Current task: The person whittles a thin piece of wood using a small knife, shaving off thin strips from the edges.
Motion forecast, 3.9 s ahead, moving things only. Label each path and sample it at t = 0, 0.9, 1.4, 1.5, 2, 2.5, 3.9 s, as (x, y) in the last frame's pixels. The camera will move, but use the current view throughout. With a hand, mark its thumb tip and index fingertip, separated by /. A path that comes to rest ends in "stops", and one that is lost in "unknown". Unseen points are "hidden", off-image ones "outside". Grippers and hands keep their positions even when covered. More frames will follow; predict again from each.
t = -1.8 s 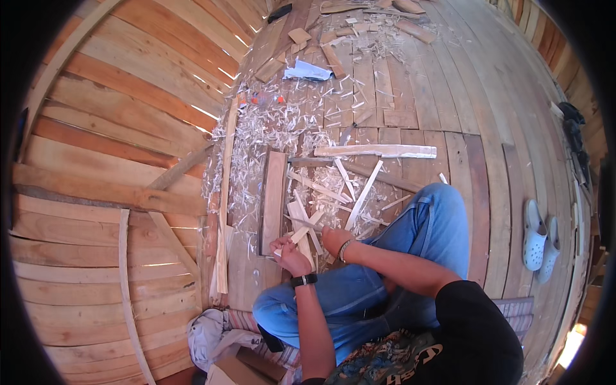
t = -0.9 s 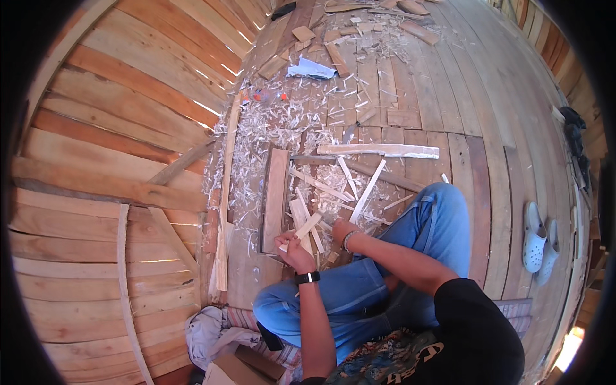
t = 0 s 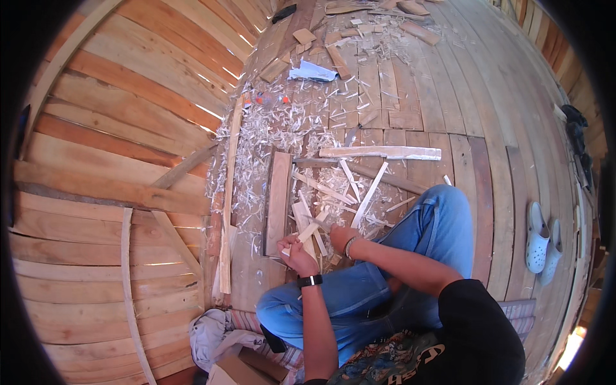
thin pale wood strip: (306, 233) (307, 231) (308, 235) (306, 236) (305, 238) (297, 244) (375, 243)
curved knife with wooden handle: (324, 227) (336, 218) (327, 227) (324, 226) (323, 229) (361, 164) (435, 163)
left hand: (300, 244)/(288, 245) (303, 243)/(291, 245) (301, 246)/(289, 248) (300, 248)/(288, 250) (299, 251)/(287, 252) (285, 271)/(272, 274) (338, 293)/(332, 287)
right hand: (337, 235)/(339, 229) (339, 229)/(343, 227) (335, 237)/(336, 230) (334, 236)/(336, 233) (332, 238)/(335, 234) (350, 186)/(349, 192) (411, 197)/(408, 194)

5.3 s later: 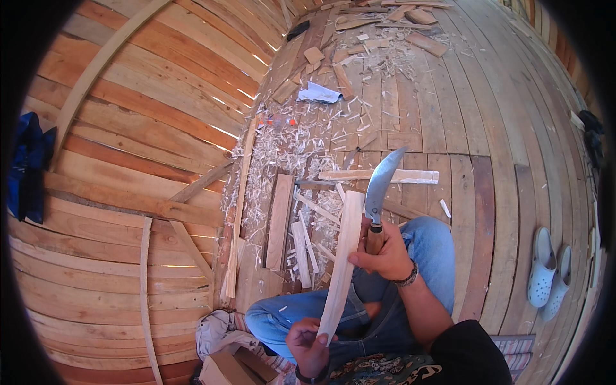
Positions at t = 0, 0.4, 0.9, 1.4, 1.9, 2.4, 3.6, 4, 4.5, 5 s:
thin pale wood strip: (344, 267) (340, 262) (335, 262) (334, 262) (327, 261) (303, 280) (298, 292) (306, 294) (311, 296) (323, 296)
curved knife with wooden handle: (374, 204) (371, 203) (353, 213) (351, 214) (345, 215) (312, 247) (331, 291) (335, 262) (335, 273) (349, 270)
left hand: (324, 336)/(315, 328) (327, 336)/(314, 329) (330, 335)/(315, 329) (337, 331)/(326, 326) (331, 322)/(310, 308) (313, 304)/(320, 294) (310, 319)/(315, 306) (317, 321)/(323, 308) (323, 319)/(328, 310) (334, 316)/(338, 312)
right hand: (350, 260)/(351, 232) (348, 260)/(350, 220) (343, 274)/(336, 227) (340, 271)/(331, 230) (337, 273)/(336, 248) (315, 282)/(315, 267) (341, 305)/(355, 294) (346, 283)/(361, 273) (347, 282)/(364, 272) (359, 273)/(375, 263)

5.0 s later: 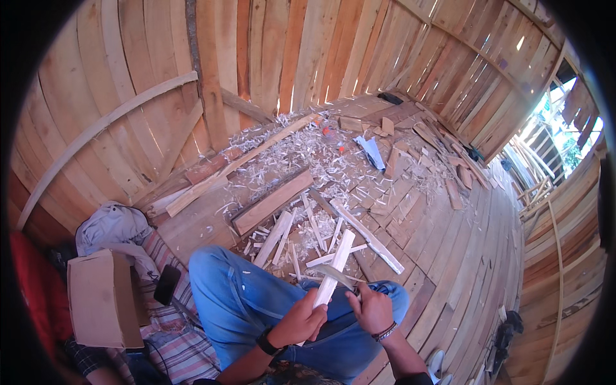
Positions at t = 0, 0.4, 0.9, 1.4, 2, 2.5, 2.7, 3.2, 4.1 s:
curved knife with wooden handle: (344, 280) (355, 266) (341, 282) (345, 282) (356, 270) (345, 284) (353, 275) (346, 284) (353, 283)
left hand: (327, 308)/(328, 306) (327, 309)/(326, 308) (329, 310)/(329, 309) (327, 311)/(329, 309) (330, 314)/(331, 312) (330, 315)/(327, 314) (330, 315)/(327, 313) stops

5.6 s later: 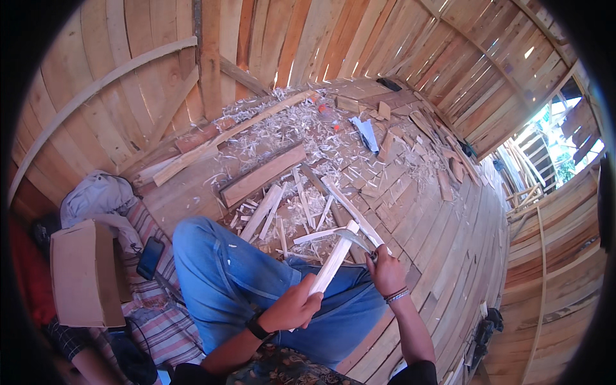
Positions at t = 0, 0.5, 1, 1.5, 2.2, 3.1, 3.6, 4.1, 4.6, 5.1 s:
thin pale wood strip: (324, 275) (324, 274) (324, 277) (324, 279) (322, 277) (312, 269) (298, 219) (297, 223) (295, 224) (299, 221)
curved knife with wooden handle: (361, 244) (359, 245) (347, 263) (345, 268) (347, 263) (343, 242) (326, 205) (318, 212) (308, 222) (324, 207)
left hand: (322, 297)/(315, 294) (321, 297)/(313, 294) (320, 298)/(313, 297) (321, 301)/(309, 297) (320, 300)/(309, 295) (311, 285)/(303, 280) (296, 233)/(292, 231) stops
right hand: (358, 261)/(371, 261) (352, 271)/(365, 269) (351, 274)/(364, 272) (359, 267)/(371, 266) (357, 266)/(369, 266) (342, 255)/(353, 252) (327, 219)/(333, 218) (320, 228)/(324, 225) (324, 227)/(329, 226) (324, 215)/(332, 219)

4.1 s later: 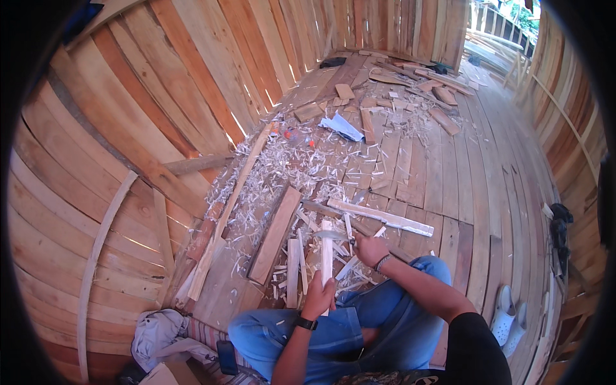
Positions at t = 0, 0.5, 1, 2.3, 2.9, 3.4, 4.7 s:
thin pale wood strip: (326, 267) (326, 268) (327, 264) (296, 262) stops
curved knife with wooden handle: (343, 239) (339, 254) (343, 235) (323, 271) (318, 272) (321, 272) (323, 268)
left hand: (332, 279)/(331, 278) (332, 282)/(330, 279) (333, 280)/(332, 275) (293, 254)/(296, 256) (278, 257)/(281, 261) (283, 257)/(287, 261) (284, 258)/(288, 262)
right hand: (353, 253)/(355, 246) (356, 249)/(360, 244) (347, 244)/(358, 239) (324, 275)/(330, 271) (320, 281)/(324, 280) (323, 281)/(325, 279) (325, 280)/(328, 278)

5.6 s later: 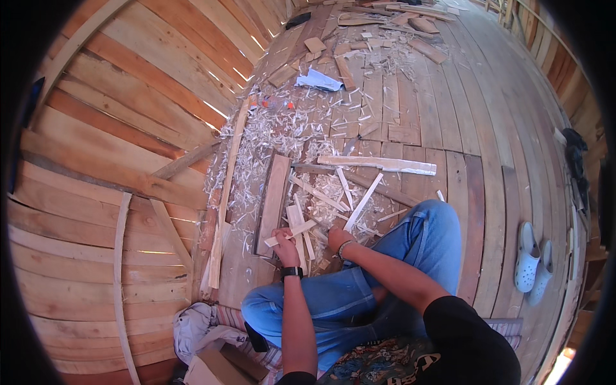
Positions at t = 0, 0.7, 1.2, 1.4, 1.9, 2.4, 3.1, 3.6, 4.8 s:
curved knife with wooden handle: (324, 227) (321, 230) (311, 232) (314, 231) (309, 233) (310, 232) (325, 224) stops

